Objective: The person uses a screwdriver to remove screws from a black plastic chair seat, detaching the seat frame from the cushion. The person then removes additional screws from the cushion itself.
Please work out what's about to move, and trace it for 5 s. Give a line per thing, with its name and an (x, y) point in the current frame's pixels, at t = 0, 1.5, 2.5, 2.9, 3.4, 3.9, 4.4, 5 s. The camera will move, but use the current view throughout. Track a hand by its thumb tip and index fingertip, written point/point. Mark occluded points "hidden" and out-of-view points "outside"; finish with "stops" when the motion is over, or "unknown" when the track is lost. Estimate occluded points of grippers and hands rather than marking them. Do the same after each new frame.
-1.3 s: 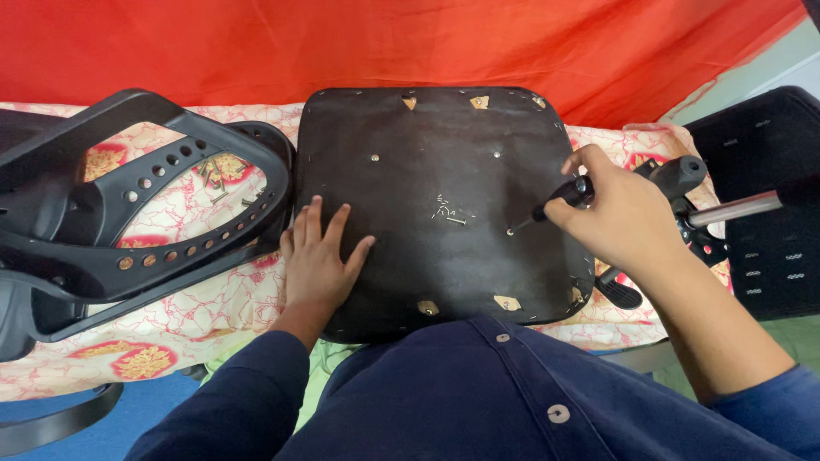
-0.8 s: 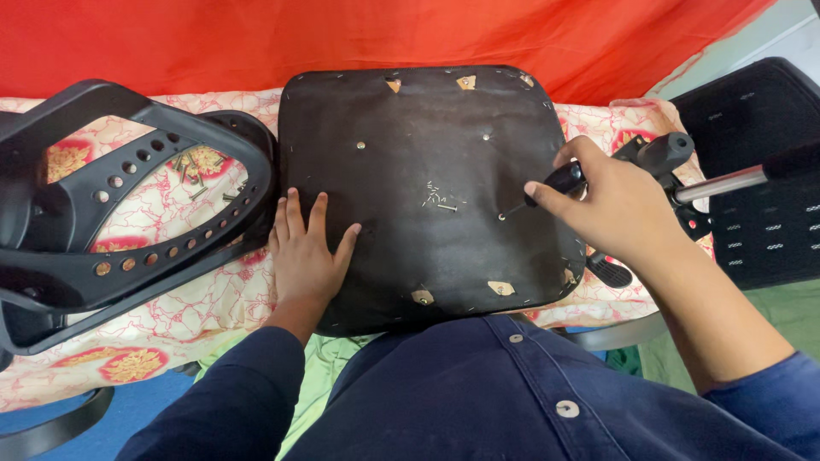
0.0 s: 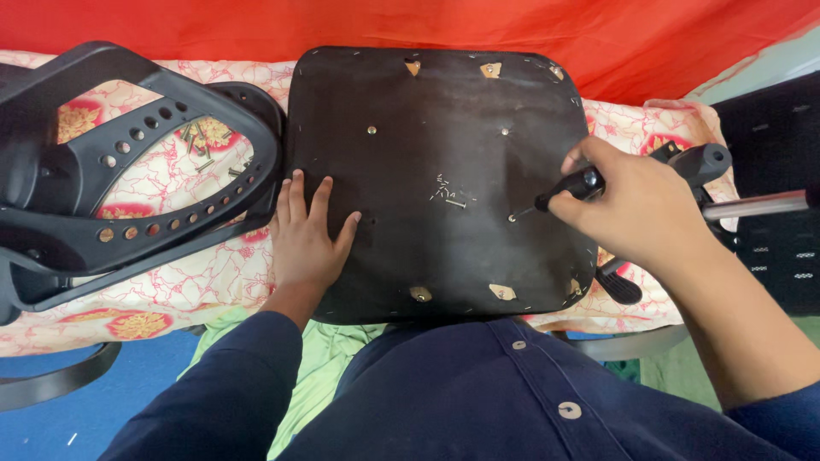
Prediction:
left hand: (354, 217)/(325, 179) (332, 206)/(287, 176) stops
right hand: (558, 203)/(574, 175) (552, 179)/(533, 157) (605, 142)/(566, 163) (591, 148)/(569, 157) (601, 145)/(590, 150) (616, 140)/(599, 155) (611, 141)/(581, 149) (587, 148)/(571, 153)

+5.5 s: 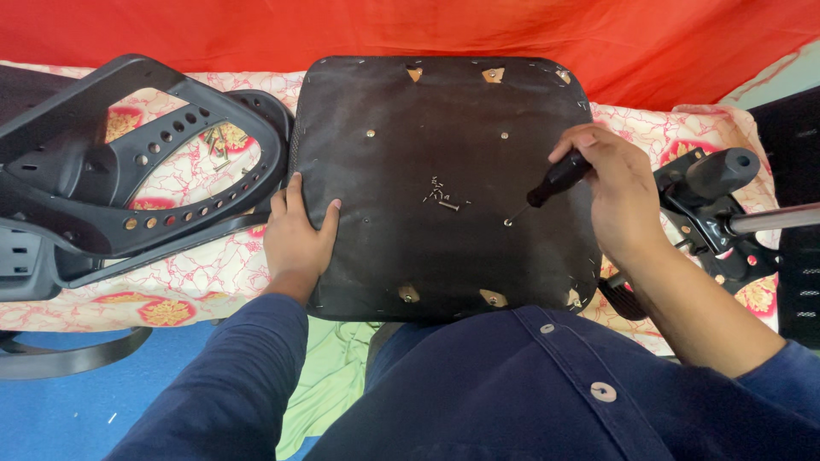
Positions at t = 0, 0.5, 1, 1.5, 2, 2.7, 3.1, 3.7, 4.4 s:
right hand: (588, 133)/(557, 154) (551, 179)/(562, 153) (552, 195)/(568, 163) (550, 186)/(573, 182) (554, 181)/(564, 172) (541, 180)/(569, 158) (539, 180)/(569, 160) (553, 192)/(568, 156) (548, 177)/(571, 160)

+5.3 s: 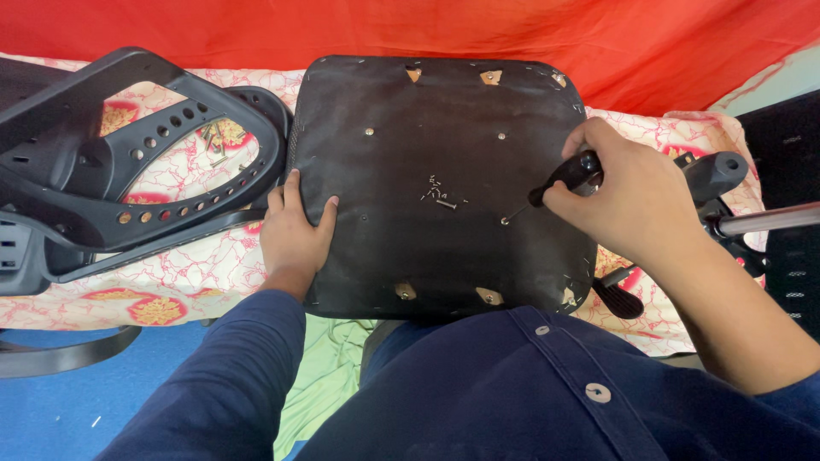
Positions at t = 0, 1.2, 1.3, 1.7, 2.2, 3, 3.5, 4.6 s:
right hand: (552, 190)/(577, 160) (550, 193)/(575, 153) (540, 181)/(573, 157) (535, 190)/(571, 151) (546, 177)/(576, 168) (548, 175)/(574, 163) (558, 169)/(569, 150) (540, 185)/(561, 158)

